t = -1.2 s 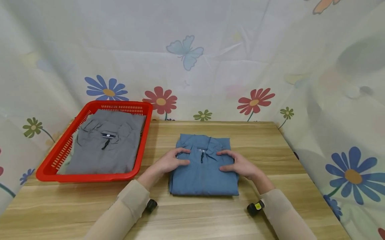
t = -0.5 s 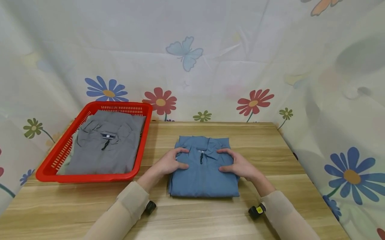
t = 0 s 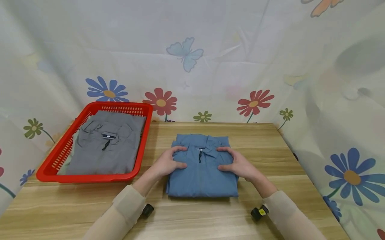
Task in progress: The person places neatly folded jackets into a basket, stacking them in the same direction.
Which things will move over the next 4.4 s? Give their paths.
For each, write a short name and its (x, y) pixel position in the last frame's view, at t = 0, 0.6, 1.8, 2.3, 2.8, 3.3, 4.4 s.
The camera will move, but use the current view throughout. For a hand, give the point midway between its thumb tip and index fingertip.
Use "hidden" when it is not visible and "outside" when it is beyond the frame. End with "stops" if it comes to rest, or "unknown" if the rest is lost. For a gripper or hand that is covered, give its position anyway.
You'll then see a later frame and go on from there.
folded blue jacket: (202, 165) (198, 166) (174, 157) (158, 151) (142, 147) (130, 141) (104, 141)
left hand: (184, 155) (178, 155) (154, 145) (139, 139) (125, 135) (115, 130) (91, 130)
right hand: (213, 157) (209, 155) (189, 145) (175, 140) (162, 136) (150, 130) (128, 130)

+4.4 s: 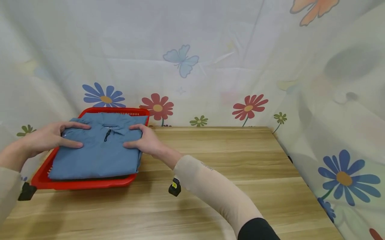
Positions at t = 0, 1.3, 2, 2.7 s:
left hand: (88, 136) (80, 131) (81, 128) unknown
right hand: (125, 135) (133, 140) (146, 147) unknown

